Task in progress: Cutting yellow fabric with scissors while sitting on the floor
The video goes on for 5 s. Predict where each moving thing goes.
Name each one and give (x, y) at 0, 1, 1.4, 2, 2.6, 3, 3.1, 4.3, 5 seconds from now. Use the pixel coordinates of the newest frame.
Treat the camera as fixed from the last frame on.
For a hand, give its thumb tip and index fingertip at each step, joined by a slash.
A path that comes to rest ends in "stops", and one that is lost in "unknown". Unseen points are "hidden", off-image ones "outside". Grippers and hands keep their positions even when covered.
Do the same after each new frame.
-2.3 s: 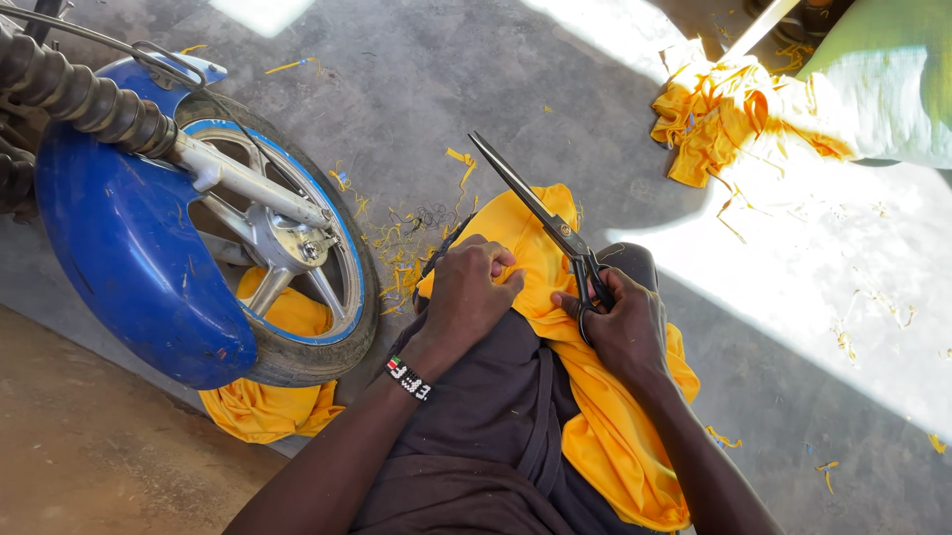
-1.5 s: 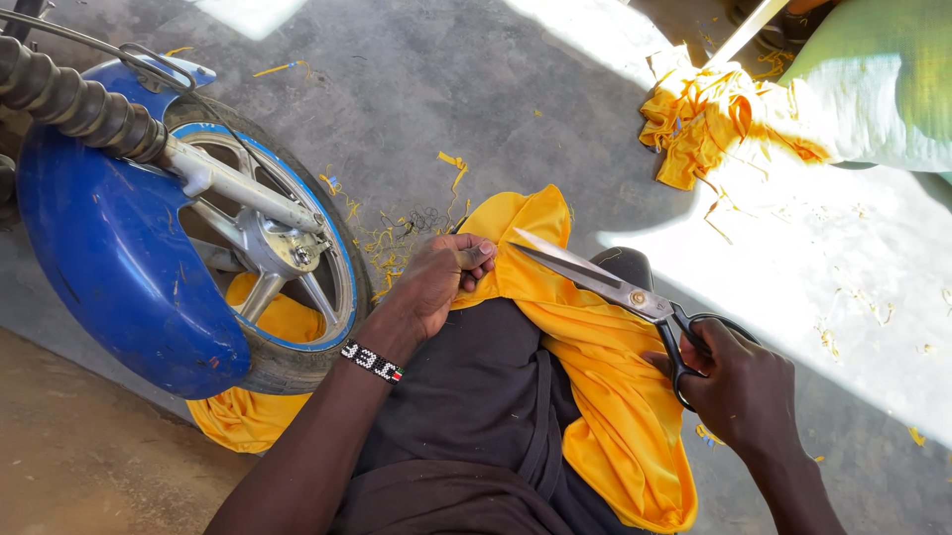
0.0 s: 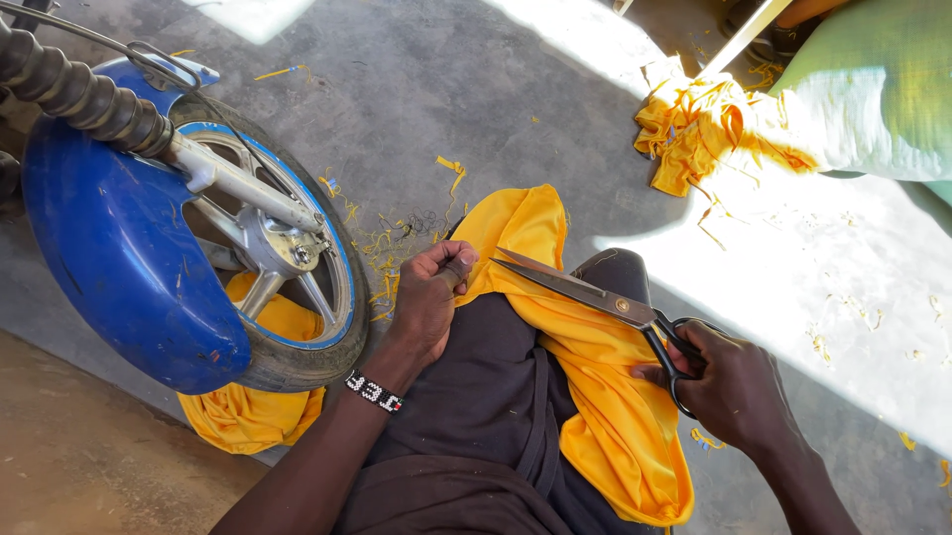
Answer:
black-handled tailor's scissors: (622, 306) (602, 308) (601, 301) (607, 290) (618, 327) (598, 311) (605, 294) (568, 282) (526, 260)
left hand: (474, 255)/(477, 257) (454, 264)/(457, 261) (414, 263)/(424, 264) (508, 280)/(483, 276) (471, 269)/(477, 274) (447, 269)/(450, 263) (396, 274)/(369, 249) (497, 324)/(487, 270) (491, 295)/(472, 285)
right hand: (637, 371)/(695, 370) (639, 368)/(675, 370) (621, 364)/(676, 364) (616, 357)/(665, 362) (644, 385)/(682, 383) (646, 371)/(658, 361) (620, 355)/(659, 346) (573, 360)/(590, 351) (521, 314)/(550, 323)

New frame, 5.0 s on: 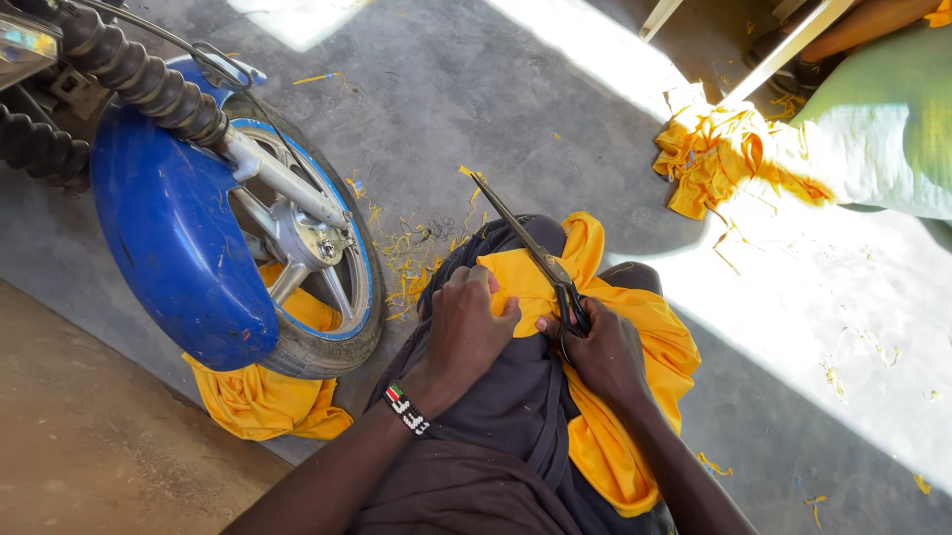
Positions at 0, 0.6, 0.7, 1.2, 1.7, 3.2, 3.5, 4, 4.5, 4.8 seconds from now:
black-handled tailor's scissors: (547, 267) (545, 262) (546, 264) (549, 266) (550, 269) (637, 343) (613, 341) (606, 330) (625, 354) (614, 345)
yellow fabric garment: (610, 349) (610, 348) (611, 348) (612, 349) (613, 353) (611, 370) (608, 376) stops
left hand: (512, 299)/(493, 288) (489, 279)/(495, 289) (495, 273)/(501, 282) (500, 283)/(494, 274) (490, 269)/(500, 273) (484, 269)/(489, 271) (489, 271)/(493, 277) (479, 293)/(489, 289) stops
right hand: (539, 318)/(567, 330) (537, 318)/(569, 331) (537, 319)/(569, 331) (538, 321)/(570, 332) (539, 323)/(570, 334) (648, 426)/(706, 426) (625, 418)/(680, 412) (623, 398)/(676, 404) (641, 428)/(703, 431) (653, 421)/(687, 409)

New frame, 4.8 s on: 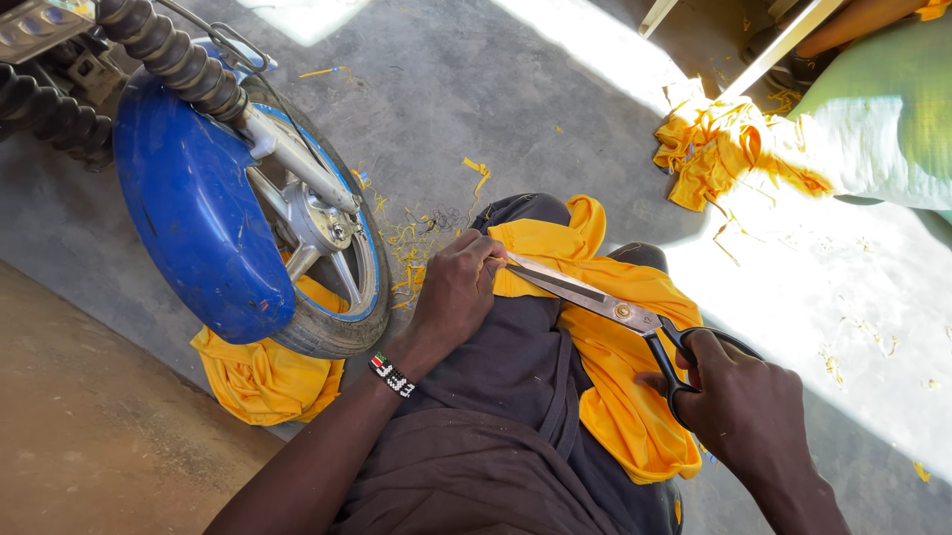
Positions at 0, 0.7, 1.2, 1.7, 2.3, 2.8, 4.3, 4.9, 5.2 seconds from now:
black-handled tailor's scissors: (623, 311) (635, 287) (621, 286) (620, 290) (625, 295) (607, 292) (632, 196) (600, 210) (597, 200)
left hand: (496, 259)/(501, 262) (426, 216)/(416, 166) (515, 244)/(520, 244) (504, 250)/(517, 235) (500, 232)/(505, 237) (499, 230)/(502, 237) (535, 252)/(560, 228) (541, 259)/(547, 258) (538, 253)/(543, 251)
right hand: (662, 381)/(695, 369) (634, 354)/(698, 363) (617, 349)/(670, 359) (617, 354)/(668, 363) (625, 362)/(686, 366) (626, 353)/(673, 339) (590, 259)/(613, 258) (567, 266)/(591, 263) (564, 266)/(588, 262)

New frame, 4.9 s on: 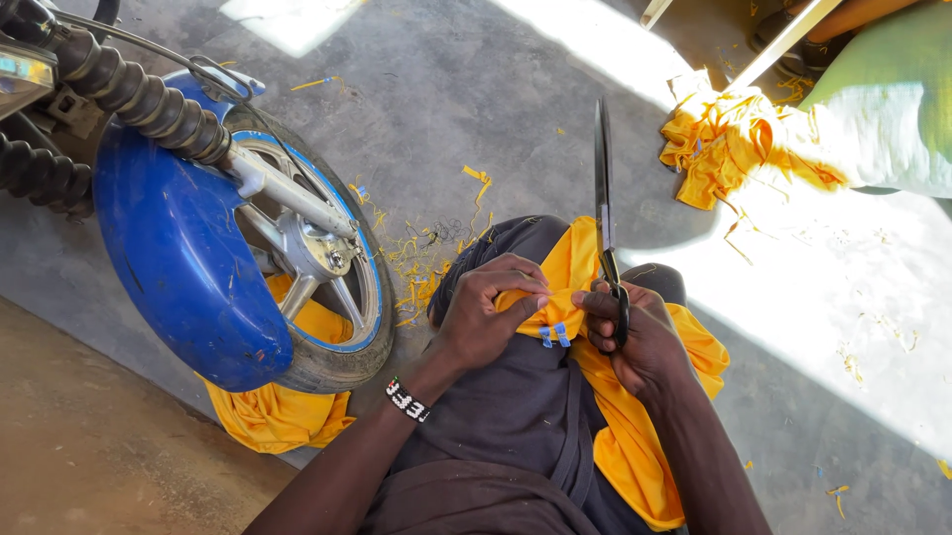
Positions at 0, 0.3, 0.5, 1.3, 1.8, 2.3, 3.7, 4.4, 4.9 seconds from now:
black-handled tailor's scissors: (605, 242) (602, 234) (605, 233) (596, 246) (593, 252) (591, 250) (591, 250) (586, 251) (632, 301)
left hand: (544, 297)/(550, 296) (541, 289)/(545, 287) (528, 281)/(534, 283) (527, 308)/(530, 308) (497, 282)/(504, 283) (532, 310)/(536, 295) (486, 274)/(492, 269) (513, 296)/(519, 299) (493, 282)/(500, 294)
right hand: (572, 303)/(597, 298) (569, 304)/(594, 299) (573, 305)/(598, 298) (564, 311)/(586, 309) (563, 310)/(582, 311) (561, 311)/(579, 312) (559, 309)/(578, 309) (558, 313)/(578, 315) (644, 384)/(683, 375)

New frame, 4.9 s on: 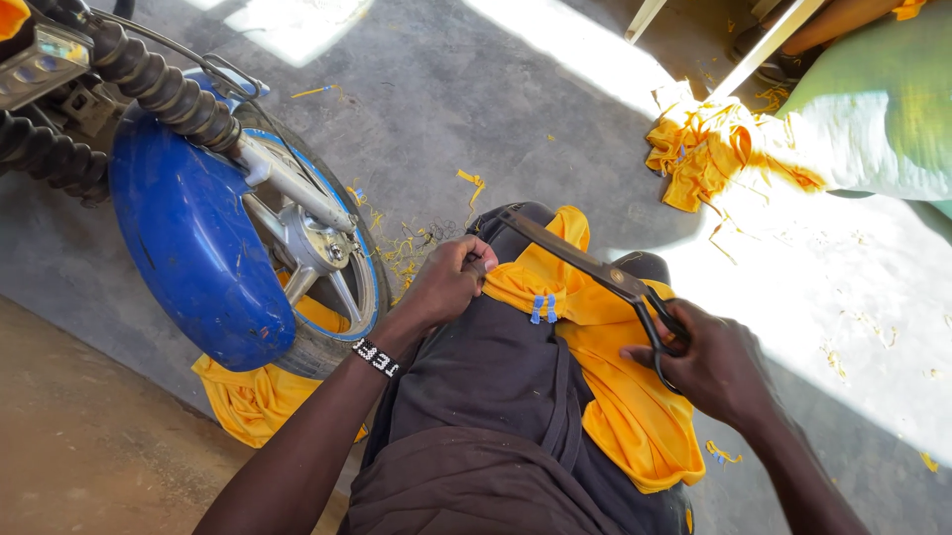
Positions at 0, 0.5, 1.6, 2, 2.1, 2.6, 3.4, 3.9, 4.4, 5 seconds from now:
black-handled tailor's scissors: (616, 276) (630, 316) (572, 202) (581, 221) (589, 234) (612, 275) (595, 291) (596, 306) (582, 292) (591, 302)
yellow fabric garment: (607, 342) (612, 351) (613, 352) (622, 351) (622, 348) (617, 344) (605, 324) (604, 314) (600, 313) (603, 324)
left hand: (487, 259)/(493, 270) (499, 255)/(505, 265) (524, 274)/(543, 282) (541, 239)/(538, 250) (535, 227)/(531, 242) (553, 270)/(549, 237) (518, 261)/(499, 205) (533, 264)/(511, 203) (540, 268)/(518, 206) (547, 271)/(530, 227)
right hand: (629, 352)/(665, 343) (662, 389)/(710, 384) (547, 277)/(567, 278) (551, 308)/(575, 307) (560, 315)/(584, 314) (597, 338)/(631, 349) (586, 361)/(638, 361) (586, 387)/(644, 378) (568, 380)/(631, 363) (577, 387)/(642, 374)

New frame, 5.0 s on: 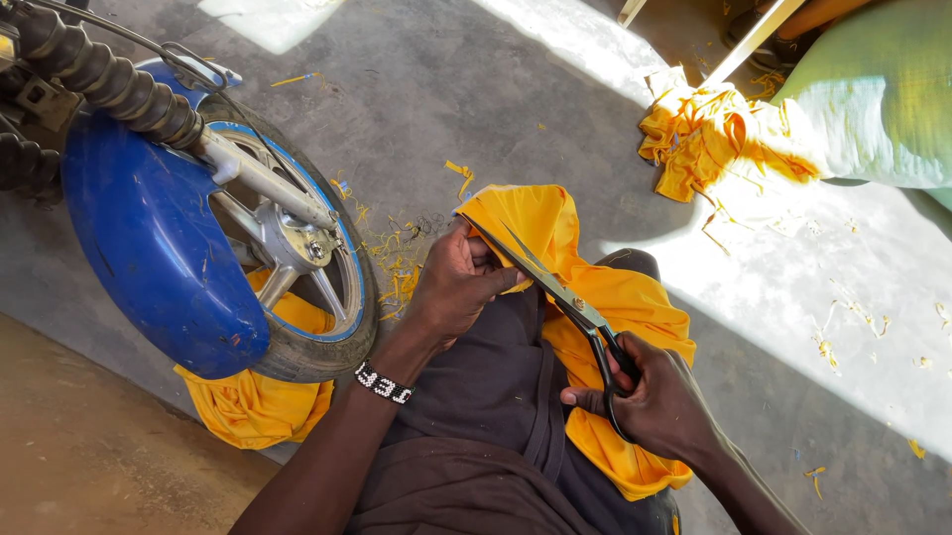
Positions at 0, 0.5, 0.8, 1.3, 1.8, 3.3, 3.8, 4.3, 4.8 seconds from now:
black-handled tailor's scissors: (576, 305) (574, 306) (578, 303) (591, 323) (591, 302) (604, 335) (588, 318) (581, 313) (575, 313)
left hand: (528, 275)/(510, 227) (535, 287)/(513, 235) (532, 281)/(517, 237) (537, 285)/(507, 231) (559, 283)/(541, 230) (536, 274)/(529, 245) (544, 292)/(526, 242) (548, 307)/(539, 265) (556, 304)/(530, 261)
right hand: (561, 394)/(627, 380) (557, 397)/(625, 378) (571, 386)/(634, 377) (585, 415)/(631, 400) (572, 401)/(622, 382) (584, 428)/(655, 416) (572, 409)/(639, 399) (565, 411)/(633, 391) (569, 405)/(618, 388)

